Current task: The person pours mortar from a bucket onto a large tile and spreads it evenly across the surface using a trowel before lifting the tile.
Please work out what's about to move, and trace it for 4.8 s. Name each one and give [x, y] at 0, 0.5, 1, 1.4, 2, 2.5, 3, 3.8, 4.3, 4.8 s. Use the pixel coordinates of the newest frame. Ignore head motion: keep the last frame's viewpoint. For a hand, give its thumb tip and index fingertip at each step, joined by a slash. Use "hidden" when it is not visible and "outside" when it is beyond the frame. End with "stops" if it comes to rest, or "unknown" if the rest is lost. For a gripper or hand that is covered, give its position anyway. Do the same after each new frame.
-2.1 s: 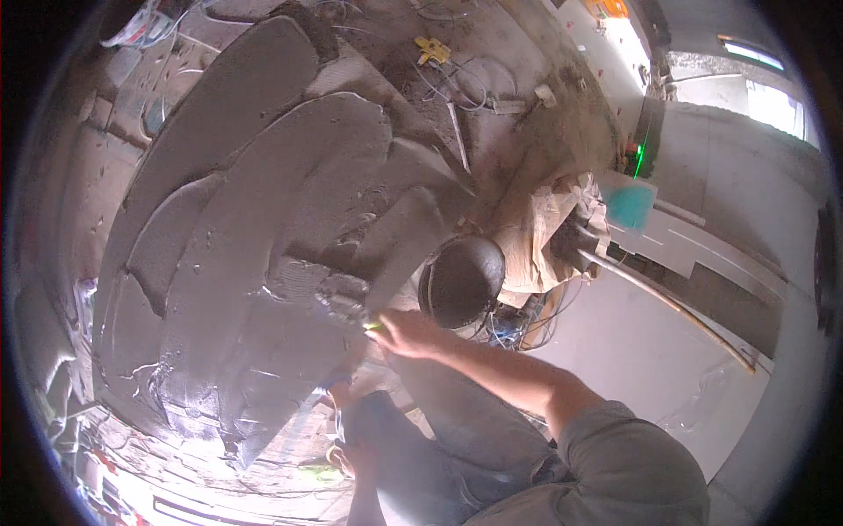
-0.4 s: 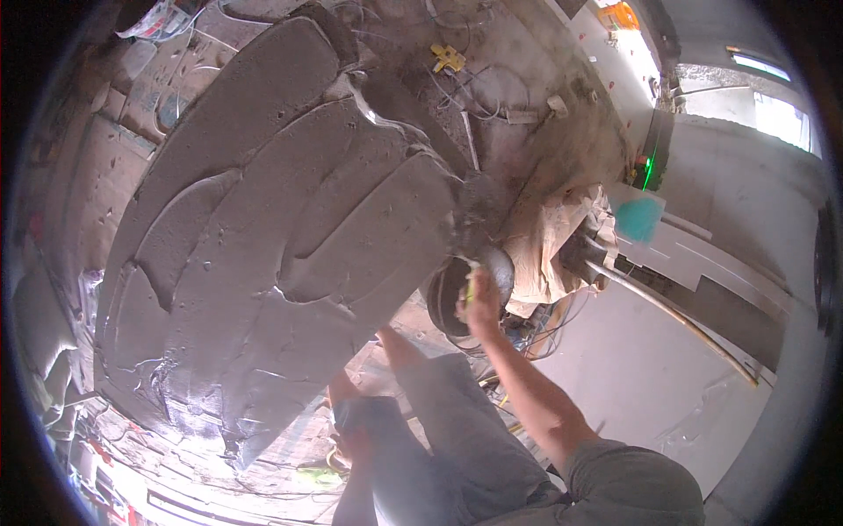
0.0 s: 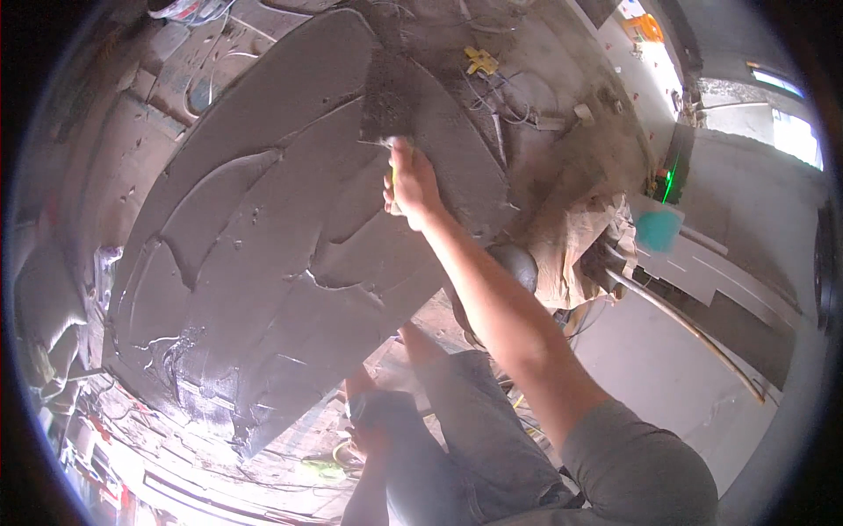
steel trowel with yellow-green handle: [391, 121] [238, 299] [401, 157] [420, 71] [411, 46] [450, 41] [266, 78] [199, 112] [362, 72] [164, 301]
left hand: [380, 424]/[353, 419] [386, 422]/[354, 419] [394, 421]/[364, 420] [394, 422]/[362, 422] [396, 421]/[367, 421] [397, 421]/[370, 421] [404, 419]/[375, 419] [401, 419]/[375, 420] [396, 421]/[370, 421] [377, 421]/[354, 418]
right hand: [396, 145]/[388, 166] [263, 328]/[278, 325] [425, 192]/[443, 184] [438, 83]/[444, 98] [436, 59]/[436, 71] [459, 55]/[460, 66] [280, 83]/[291, 93] [214, 114]/[234, 109] [387, 82]/[393, 105] [183, 315]/[204, 307]

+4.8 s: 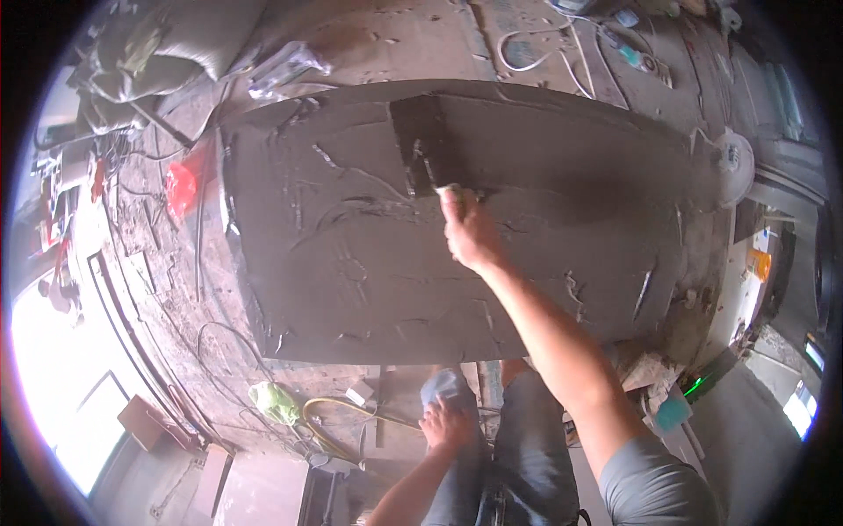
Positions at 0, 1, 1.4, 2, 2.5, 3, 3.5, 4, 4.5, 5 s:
steel trowel with yellow-green handle: [424, 160] [265, 133] [298, 295] [416, 217] [659, 241] [426, 276] [437, 307] [641, 302] [487, 327] [609, 320]
right hand: [450, 194]/[450, 206] [279, 143]/[310, 134] [311, 302]/[333, 289] [410, 271]/[434, 264] [659, 261]/[647, 277] [448, 315]/[455, 323] [445, 351]/[460, 345] [633, 325]/[621, 336] [471, 373]/[470, 371] [592, 354]/[594, 359]

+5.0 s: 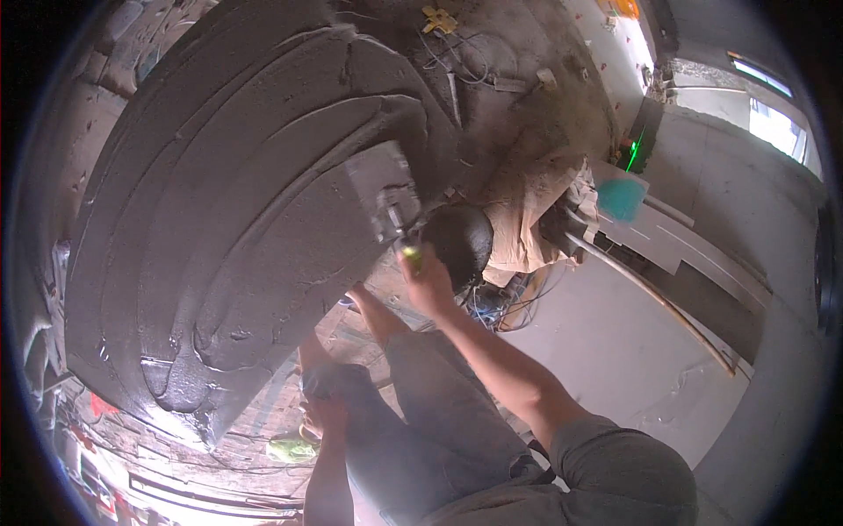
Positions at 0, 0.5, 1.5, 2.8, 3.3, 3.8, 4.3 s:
steel trowel with yellow-green handle: [391, 206] [479, 232] [411, 219] [415, 45] [385, 62] [249, 97] [168, 377]
left hand: [335, 394]/[303, 393] [333, 390]/[304, 386] [328, 390]/[297, 387] [332, 402]/[302, 405] [334, 398]/[308, 400] [338, 413]/[317, 419] [326, 416]/[311, 418]
right hand: [394, 262]/[411, 258] [467, 264]/[469, 268] [416, 273]/[429, 272] [367, 89]/[364, 97] [408, 91]/[405, 106] [281, 103]/[290, 115] [190, 392]/[199, 365]

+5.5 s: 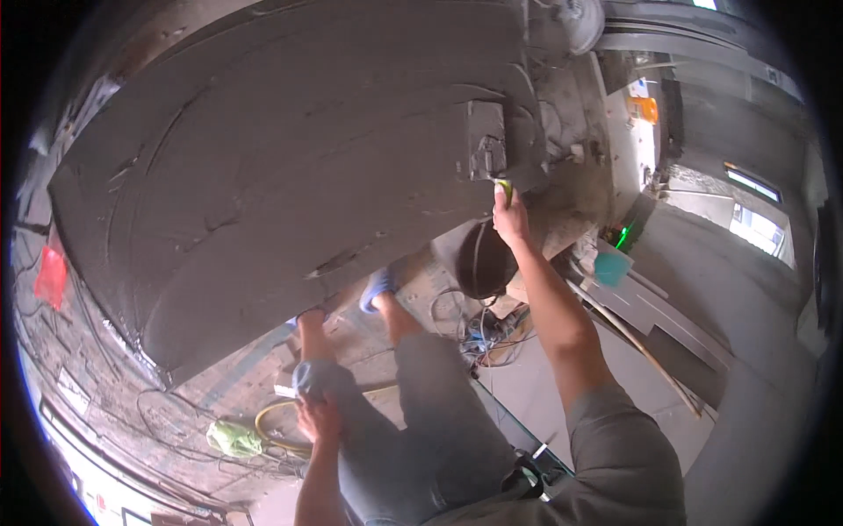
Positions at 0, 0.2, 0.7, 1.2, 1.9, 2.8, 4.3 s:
steel trowel with yellow-green handle: [489, 154] [491, 172] [267, 293] [368, 170] [493, 177] [192, 312] [346, 94]
left hand: [329, 391]/[300, 388] [307, 407]/[280, 403] [318, 406]/[289, 403] [316, 402]/[285, 401] [319, 402]/[288, 401] [321, 400]/[292, 400] [311, 394]/[280, 394]
right hand: [494, 192]/[502, 187] [497, 195]/[489, 209] [285, 349]/[291, 338] [386, 220]/[400, 215] [500, 198]/[486, 210] [223, 347]/[238, 334] [362, 119]/[373, 127]

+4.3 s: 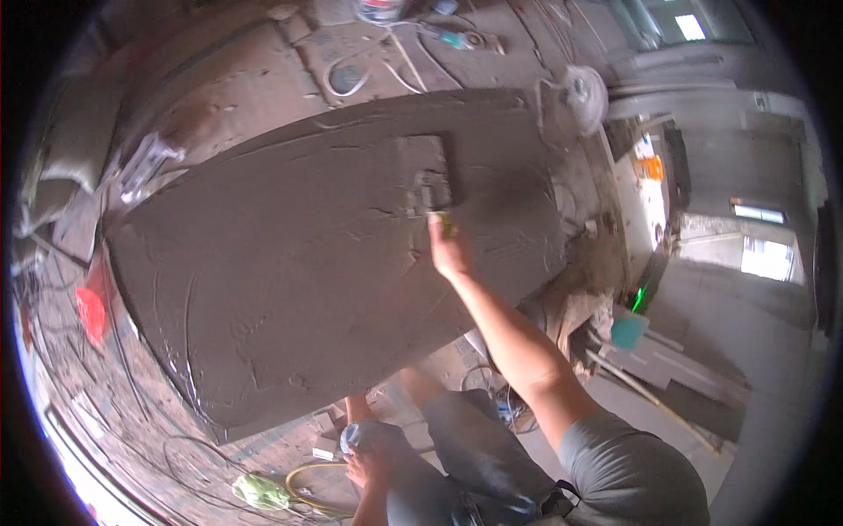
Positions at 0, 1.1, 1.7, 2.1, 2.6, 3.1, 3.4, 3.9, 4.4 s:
steel trowel with yellow-green handle: [427, 187] [529, 386] [529, 386] [529, 386] [529, 386] [529, 386] [529, 386] [529, 386] hidden
large mortar-coated rectangular tile: [336, 250] [336, 250] [329, 236] [343, 219] [359, 211] [363, 235] [367, 261] [363, 293] [387, 334]
left hand: [384, 442]/[353, 440] [360, 436]/[331, 430] [297, 414]/[301, 399] [312, 396]/[306, 384] [282, 389]/[282, 371] [297, 420]/[299, 402] [311, 437]/[312, 423] [330, 452]/[328, 441] [374, 480]/[361, 473]
right hand: [445, 216]/[453, 219] [533, 401]/[537, 392] [494, 307]/[479, 307] [503, 300]/[494, 312] [506, 305]/[489, 301] [504, 329]/[486, 327] [505, 348]/[489, 350] [508, 371]/[493, 371] [532, 402]/[516, 403]

